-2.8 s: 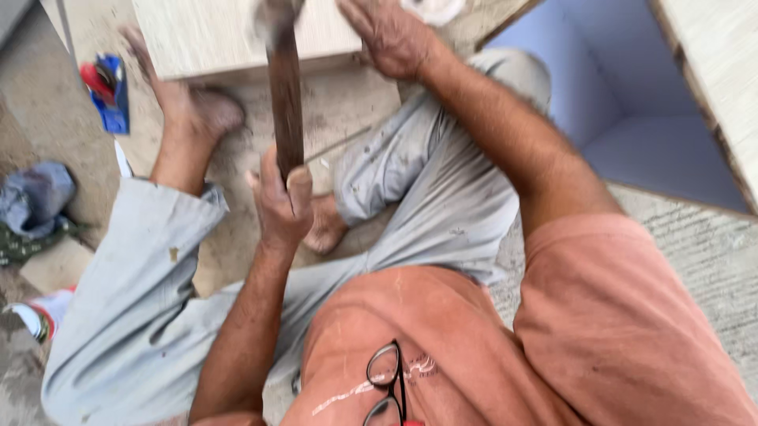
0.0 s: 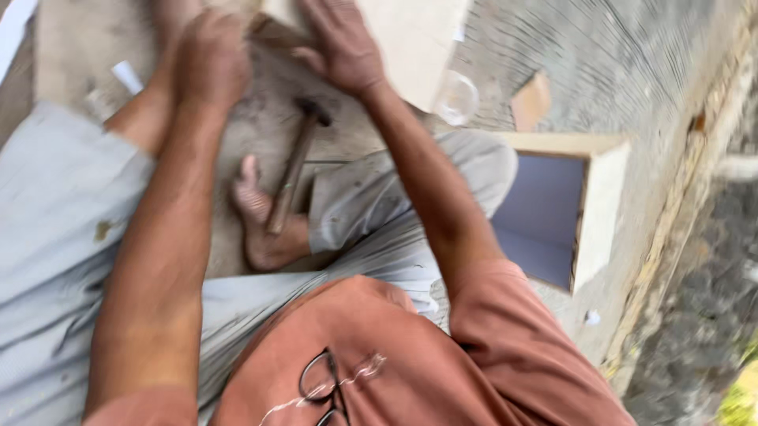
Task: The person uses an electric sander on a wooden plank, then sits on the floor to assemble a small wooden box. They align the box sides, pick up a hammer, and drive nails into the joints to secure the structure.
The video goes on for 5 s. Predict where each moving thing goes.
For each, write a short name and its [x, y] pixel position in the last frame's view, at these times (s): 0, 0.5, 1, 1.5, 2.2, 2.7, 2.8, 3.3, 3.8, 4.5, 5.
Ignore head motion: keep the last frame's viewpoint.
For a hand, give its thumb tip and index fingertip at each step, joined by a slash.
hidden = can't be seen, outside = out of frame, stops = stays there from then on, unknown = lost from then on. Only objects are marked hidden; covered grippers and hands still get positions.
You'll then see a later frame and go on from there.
wooden-handled hammer: [296, 163] [296, 163] [296, 163] [296, 163] [296, 163] [292, 163] [291, 164] [293, 156] [293, 156] [294, 155] [263, 128]
left hand: [246, 32]/[244, 11] [188, 17]/outside outside outside [250, 77]/[250, 73] [298, 168]/[290, 146] [297, 168]/[289, 145] [291, 179]/[282, 136] [295, 185]/[280, 139] [293, 187]/[275, 139] [268, 195]/[234, 148]
right hand: [299, 49]/outside [445, 88]/[438, 83] [415, 94]/[413, 91] [415, 91]/[418, 87] [400, 90]/[401, 88] [369, 36]/[365, 40] [361, 34]/[360, 34] [298, 3]/outside [287, 1]/[290, 11] outside/[292, 12] [271, 4]/[275, 4]

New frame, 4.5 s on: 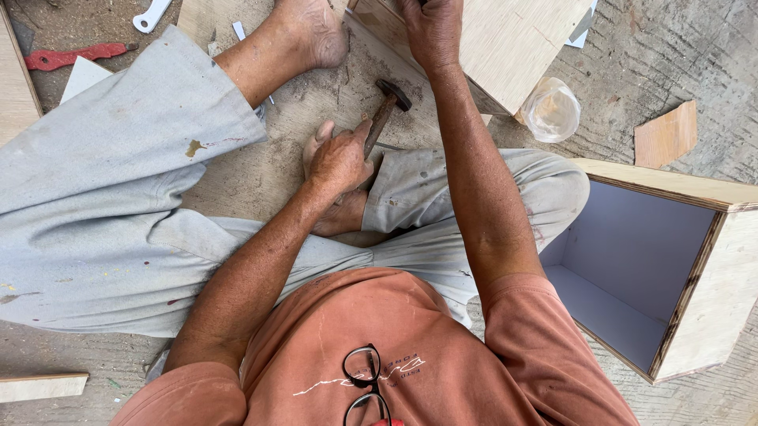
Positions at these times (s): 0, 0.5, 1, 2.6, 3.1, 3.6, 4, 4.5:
wooden-handled hammer: [372, 135] [340, 96] [352, 41] [337, 38] [348, 27] [341, 13] [352, 7] [333, 1]
left hand: [366, 167]/[362, 119] [335, 163]/[316, 112] [343, 110]/[318, 49] [337, 105]/[305, 48] [333, 101]/[306, 43] [329, 83]/[301, 19] [331, 87]/[308, 28] [324, 73]/[298, 13]

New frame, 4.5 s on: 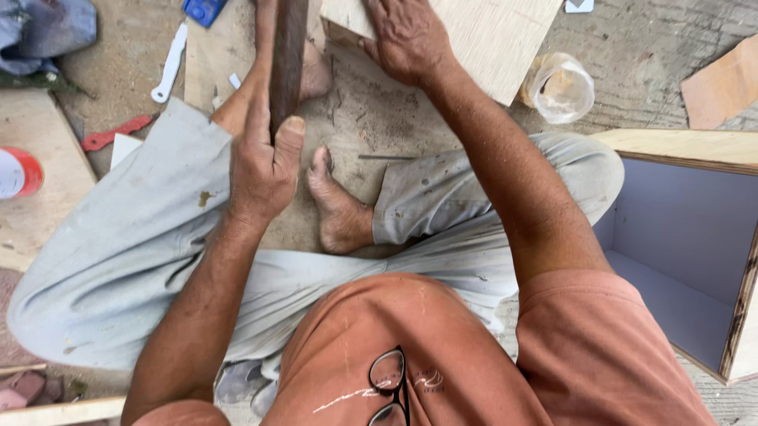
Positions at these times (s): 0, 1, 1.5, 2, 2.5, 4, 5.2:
wooden-handled hammer: [289, 53] [242, 60] [278, 45] [121, 72] [175, 68] [345, 157] [347, 156]
left hand: [296, 117]/[264, 69] [278, 149]/[243, 89] [286, 136]/[256, 86] [269, 154]/[242, 93] [277, 137]/[241, 89] [342, 201]/[340, 197] [346, 200]/[342, 194]
right hand: [363, 45]/outside [355, 42]/outside [355, 41]/outside [356, 46]/outside [356, 43]/outside [541, 82]/[534, 75] [555, 66]/[553, 64]

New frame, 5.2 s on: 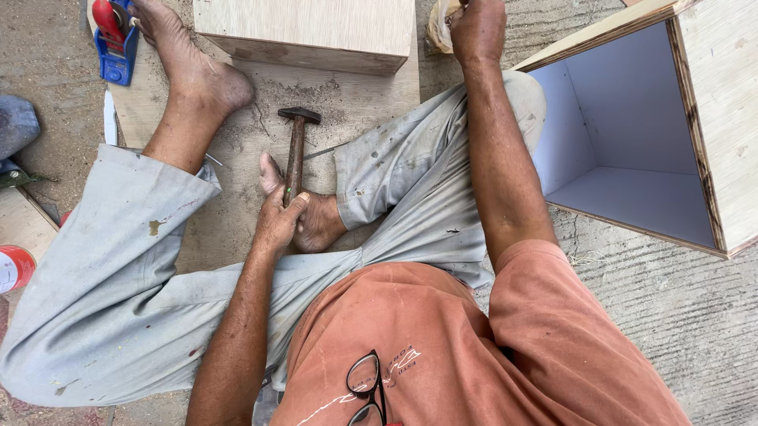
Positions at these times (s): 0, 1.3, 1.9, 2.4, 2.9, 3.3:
wooden-handled hammer: [295, 156] [303, 150] [304, 150] [296, 147] [274, 113] [280, 87]
left hand: [307, 196]/[304, 193] [317, 190]/[308, 189] [318, 192]/[307, 189] [307, 200]/[292, 182] [295, 184]/[263, 152] [297, 169]/[266, 134]
right hand: [460, 6]/[457, 5] [337, 12]/[333, 1] [315, 19]/[315, 12] [315, 24]/[311, 13] [312, 29]/[311, 19] [309, 37]/[298, 1]

